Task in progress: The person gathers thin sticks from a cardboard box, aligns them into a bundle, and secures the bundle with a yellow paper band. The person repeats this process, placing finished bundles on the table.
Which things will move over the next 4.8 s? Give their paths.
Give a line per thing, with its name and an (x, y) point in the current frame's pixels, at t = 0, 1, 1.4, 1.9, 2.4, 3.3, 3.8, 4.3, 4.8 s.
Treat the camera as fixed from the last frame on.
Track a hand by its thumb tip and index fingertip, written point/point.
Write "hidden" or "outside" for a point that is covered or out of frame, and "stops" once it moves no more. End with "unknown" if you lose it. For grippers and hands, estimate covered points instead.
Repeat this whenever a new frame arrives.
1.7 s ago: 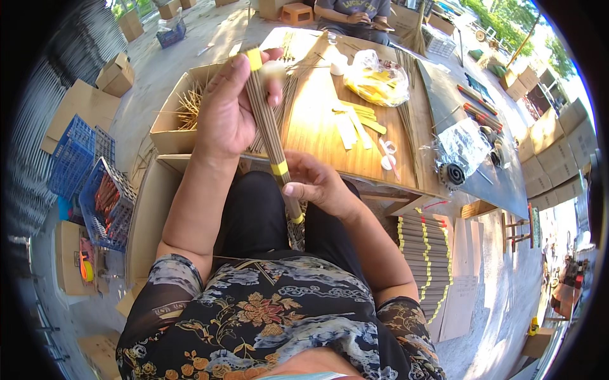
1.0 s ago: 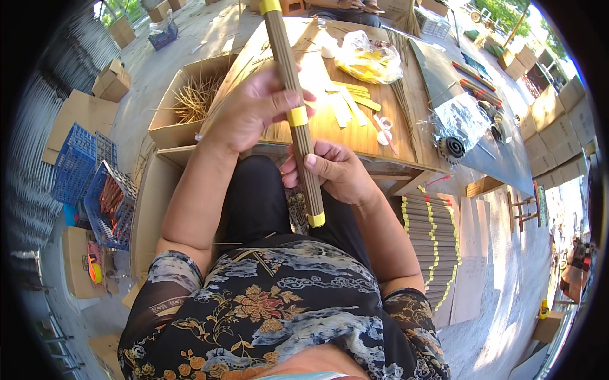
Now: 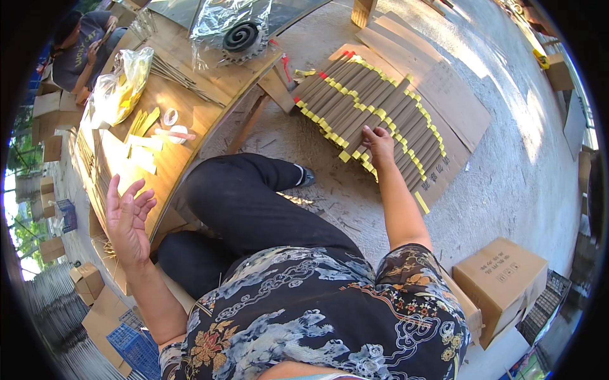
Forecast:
stick bundle with yellow bands: (379, 116) (342, 96) (342, 95) hidden hidden hidden hidden hidden hidden
left hand: (127, 194)/(121, 176) (121, 225)/(116, 220) (125, 232)/(121, 227) (132, 272)/(129, 267) (183, 307)/(181, 307) (225, 295)/(225, 296) (230, 289)/(228, 292) (229, 290)/(228, 288) (228, 285)/(228, 283)
right hand: (364, 126)/(365, 128) (330, 103)/(338, 108) (332, 102)/(341, 105) (301, 76)/(304, 78) (234, 147)/(236, 142) (196, 175)/(202, 169) (195, 174)/(202, 167) (200, 179)/(205, 171) (203, 181)/(207, 177)

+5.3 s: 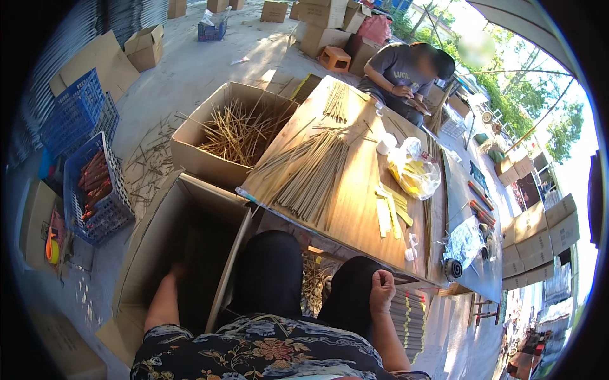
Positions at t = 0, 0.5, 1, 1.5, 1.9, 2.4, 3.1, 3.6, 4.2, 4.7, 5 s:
bundle of loose thin sticks: hidden (189, 261) (171, 253) (221, 216) (319, 243) (325, 251) (306, 237) (272, 175) (267, 169) stops
left hand: (190, 270)/(188, 267) (193, 274)/(193, 268) (181, 249)/(180, 251) (221, 149)/(221, 157) (318, 169)/(325, 176) (311, 165)/(334, 168) (289, 172)/(297, 161) (243, 134)/(246, 133) stops
right hand: (376, 273)/(378, 273) (375, 272)/(377, 272) (379, 272)/(379, 272) (290, 256)/(291, 220) (310, 269)/(302, 263) (337, 256)/(312, 269) (350, 293)/(353, 288) (419, 283)/(418, 286) (316, 183)/(320, 181) (324, 212)/(326, 207) (328, 211)/(329, 206)

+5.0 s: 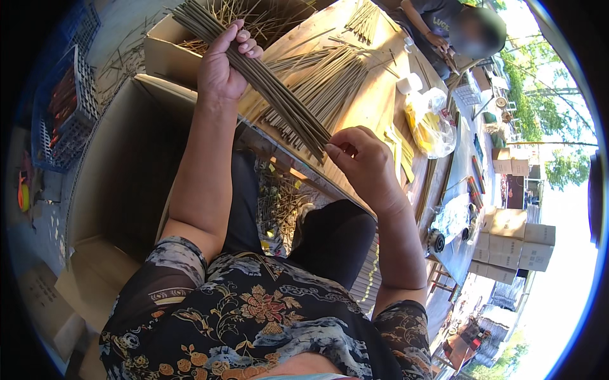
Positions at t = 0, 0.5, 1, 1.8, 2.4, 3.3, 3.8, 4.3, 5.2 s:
bundle of loose thin sticks: (260, 79) (254, 77) (247, 76) (302, 103) (328, 97) (365, 122) (402, 120) (404, 111) (360, 105)
single thin stick: hidden (345, 149) (389, 71) hidden hidden hidden hidden hidden hidden
left hand: (233, 27)/(241, 24) (214, 26)/(219, 26) (209, 27)/(215, 26) (282, 44)/(299, 54) (295, 60)/(309, 63) (359, 70)/(372, 78) (433, 143)/(435, 119) (431, 136)/(429, 126) (390, 102)/(382, 107)
right hand: (333, 149)/(335, 142) (387, 189)/(388, 184) (421, 145)/(414, 142) (304, 154)/(309, 150) (324, 147)/(326, 145) (347, 184)/(345, 176) (359, 133)/(367, 123) (358, 132)/(359, 126) (330, 166)/(333, 169)

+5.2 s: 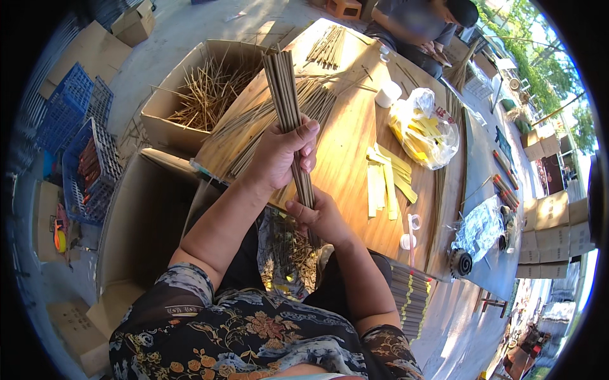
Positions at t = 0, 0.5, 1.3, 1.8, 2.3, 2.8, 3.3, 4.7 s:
bundle of loose thin sticks: (294, 138) (338, 146) (347, 146) (357, 153) (353, 157) (348, 154) (351, 155) (309, 173)
left hand: (313, 124)/(310, 131) (369, 165)/(356, 160) (372, 163)/(354, 162) (376, 171)/(358, 163) (381, 174)/(364, 167) (378, 170)/(363, 163) (380, 172)/(362, 166) (318, 102)/(315, 119)
right hand: (288, 206)/(297, 208) (310, 179)/(316, 159) (325, 184)/(336, 161) (439, 142)/(441, 109) (444, 136)/(441, 115) (432, 133)/(423, 102) (428, 130)/(422, 109) (296, 205)/(309, 210)

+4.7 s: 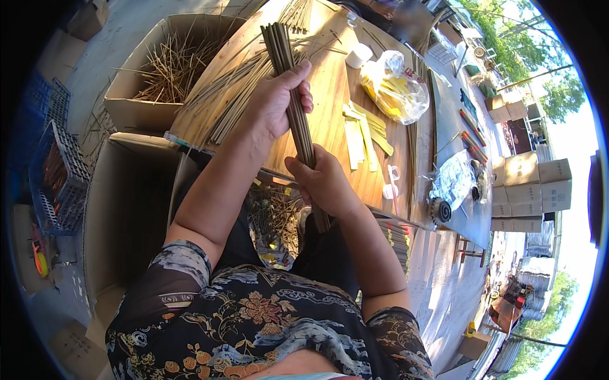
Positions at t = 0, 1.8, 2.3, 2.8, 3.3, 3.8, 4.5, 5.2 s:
bundle of loose thin sticks: (300, 128) (223, 106) (231, 110) (241, 112) (251, 110) (241, 107) (226, 109) (230, 109)
small handful of thin sticks: hidden (282, 101) (291, 102) (306, 101) (269, 107) hidden hidden hidden
left hand: (305, 60)/(302, 76) (208, 47)/(208, 59) (219, 49)/(220, 61) (232, 56)/(235, 68) (248, 59)/(260, 67) (228, 54)/(232, 58) (207, 50)/(210, 55) (220, 53)/(223, 58)
right hand: (288, 161)/(300, 166) (268, 98)/(274, 102) (286, 95)/(288, 104) (297, 90)/(297, 96) (262, 104)/(266, 115) (285, 124)/(295, 125) (244, 126)/(260, 132) (282, 118)/(284, 122)

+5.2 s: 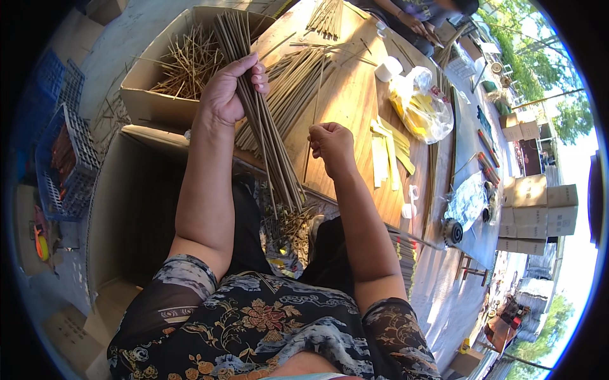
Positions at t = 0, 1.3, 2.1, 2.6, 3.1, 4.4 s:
bundle of loose thin sticks: (260, 116) (354, 103) (320, 116) (324, 145) (319, 140) (307, 143)
left hand: (253, 55)/(256, 61) (401, 124)/(391, 119) (339, 85)/(332, 91) (334, 81)/(331, 91) (331, 79)/(325, 93) (308, 65)/(303, 80)
right hand: (310, 129)/(311, 133) (323, 142)/(329, 125) (311, 165)/(316, 167) (312, 173)/(318, 182) (305, 176)/(311, 179) (301, 179)/(306, 180)

